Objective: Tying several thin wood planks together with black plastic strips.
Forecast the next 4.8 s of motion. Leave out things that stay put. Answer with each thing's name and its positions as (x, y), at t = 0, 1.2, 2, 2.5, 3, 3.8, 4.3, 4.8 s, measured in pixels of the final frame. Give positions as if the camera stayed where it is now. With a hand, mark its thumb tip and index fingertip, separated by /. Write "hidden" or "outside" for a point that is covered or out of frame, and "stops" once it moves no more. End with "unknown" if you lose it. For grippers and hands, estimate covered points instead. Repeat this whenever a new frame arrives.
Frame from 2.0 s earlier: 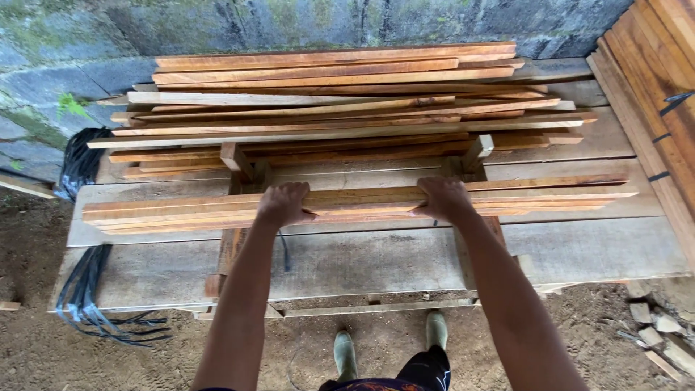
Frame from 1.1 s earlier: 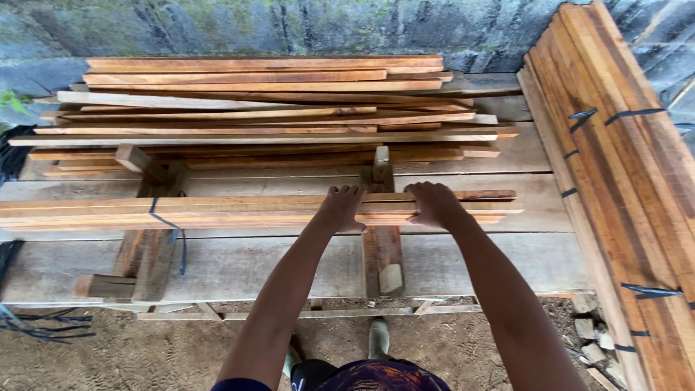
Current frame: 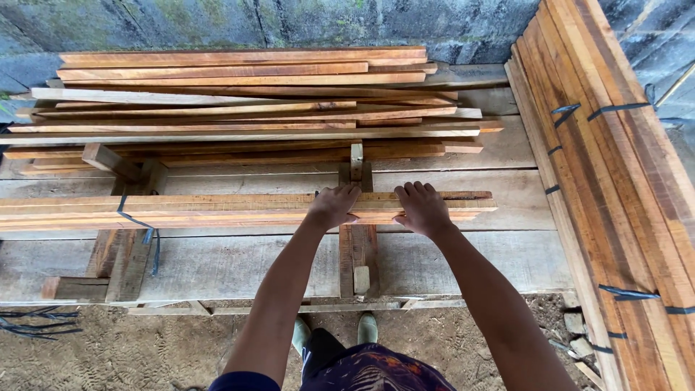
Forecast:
bundle of thin wood planks tied with black strips: (232, 211) (227, 207) (208, 202) (217, 195) (222, 201) (217, 201) (214, 203) (227, 202)
left hand: (354, 220)/(356, 191) (196, 220)/(188, 191) (197, 208)/(175, 189) (203, 191)/(187, 170) (205, 181)/(193, 188) (217, 187)/(219, 170) (171, 207)/(167, 182) (168, 217)/(176, 188)
right hand: (400, 217)/(401, 192) (355, 224)/(378, 191) (248, 209)/(266, 189) (250, 192)/(271, 174) (261, 182)/(280, 188) (209, 190)/(220, 174) (268, 200)/(275, 181) (299, 223)/(277, 187)

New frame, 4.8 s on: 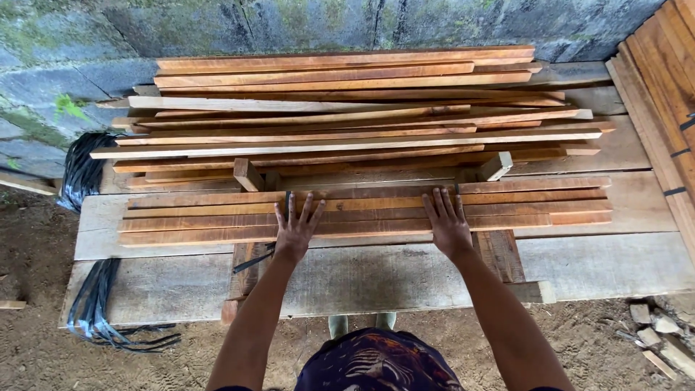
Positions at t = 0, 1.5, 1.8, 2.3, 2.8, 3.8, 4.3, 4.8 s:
bundle of thin wood planks tied with black strips: (368, 212) (366, 194) (371, 193) (368, 197) (375, 197) (364, 195) (373, 191) (373, 192)
left hand: (302, 230)/(324, 201) (305, 209)/(306, 183) (306, 209)/(305, 183) (316, 207)/(312, 181) (231, 219)/(220, 189) (190, 199)/(182, 179) (115, 190)/(136, 191) (121, 189)/(139, 188)
right hand: (437, 229)/(424, 194) (428, 204)/(432, 177) (421, 205)/(430, 179) (405, 208)/(418, 181) (313, 212)/(322, 184) (238, 218)/(213, 182) (215, 216)/(230, 191) (210, 216)/(227, 193)

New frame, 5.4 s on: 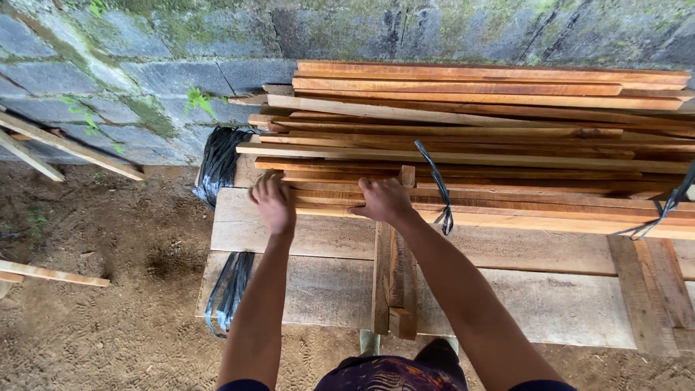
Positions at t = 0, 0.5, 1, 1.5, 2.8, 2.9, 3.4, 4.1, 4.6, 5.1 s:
bundle of thin wood planks tied with black strips: (547, 210) (546, 206) (540, 207) (540, 209) (532, 204) (533, 202) (519, 201) (524, 239) (534, 236) (519, 222)
left hand: (279, 181)/(283, 174) (356, 187)/(347, 174) (357, 182)/(339, 168) (445, 200)/(413, 172) (488, 215)/(502, 169) (486, 215)/(500, 167) (472, 213)/(467, 186) (479, 250)/(469, 223) (503, 237)/(485, 209) (477, 217)/(473, 194)
right hand: (354, 212)/(366, 189) (355, 195)/(354, 170) (414, 219)/(396, 193) (504, 219)/(504, 184) (584, 220)/(583, 174) (583, 220)/(583, 173) (577, 217)/(574, 191) (582, 253)/(574, 224) (584, 242)/(598, 215) (561, 222)/(567, 197)

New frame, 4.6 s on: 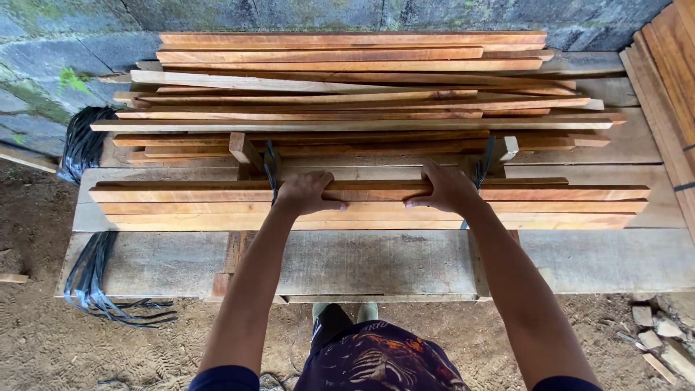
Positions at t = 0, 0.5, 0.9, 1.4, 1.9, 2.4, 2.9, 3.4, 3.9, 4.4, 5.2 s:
bundle of thin wood planks tied with black strips: (369, 205) (368, 194) (361, 192) (358, 204) (360, 199) (366, 200) stops
left hand: (340, 208)/(328, 183) (326, 191)/(325, 170) (358, 185)/(362, 165) (332, 177)/(326, 176) (335, 173)/(326, 194) (340, 195)/(331, 173) (332, 227)/(339, 187) (334, 230)/(340, 189) (337, 232)/(341, 190) (345, 232)/(341, 190) (360, 225)/(355, 234)
right hand: (409, 207)/(427, 181) (405, 191)/(413, 167) (359, 182)/(364, 166) (361, 173)/(380, 190) (364, 172)/(384, 192) (373, 196)/(385, 171) (396, 217)/(380, 180) (396, 221)/(381, 183) (375, 231)/(380, 186) (374, 230)/(381, 185) (386, 171)/(391, 167)

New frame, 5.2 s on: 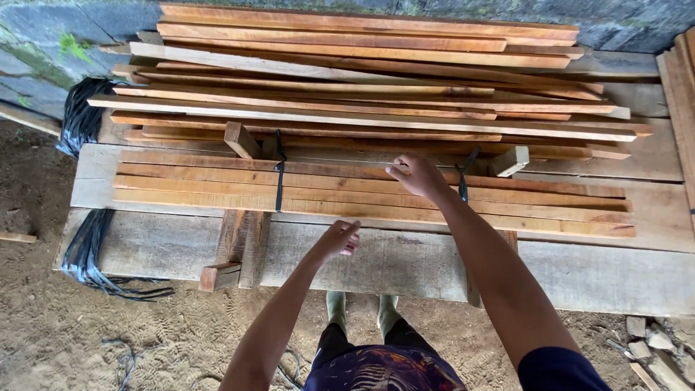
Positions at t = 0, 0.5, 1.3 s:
bundle of thin wood planks tied with black strips: (369, 194) (369, 194) (386, 172)
left hand: (361, 223)/(356, 231) (330, 202)/(336, 213) (326, 188)/(337, 184)
right hand: (391, 171)/(398, 167) (387, 175)/(412, 190) (413, 149)/(454, 167)

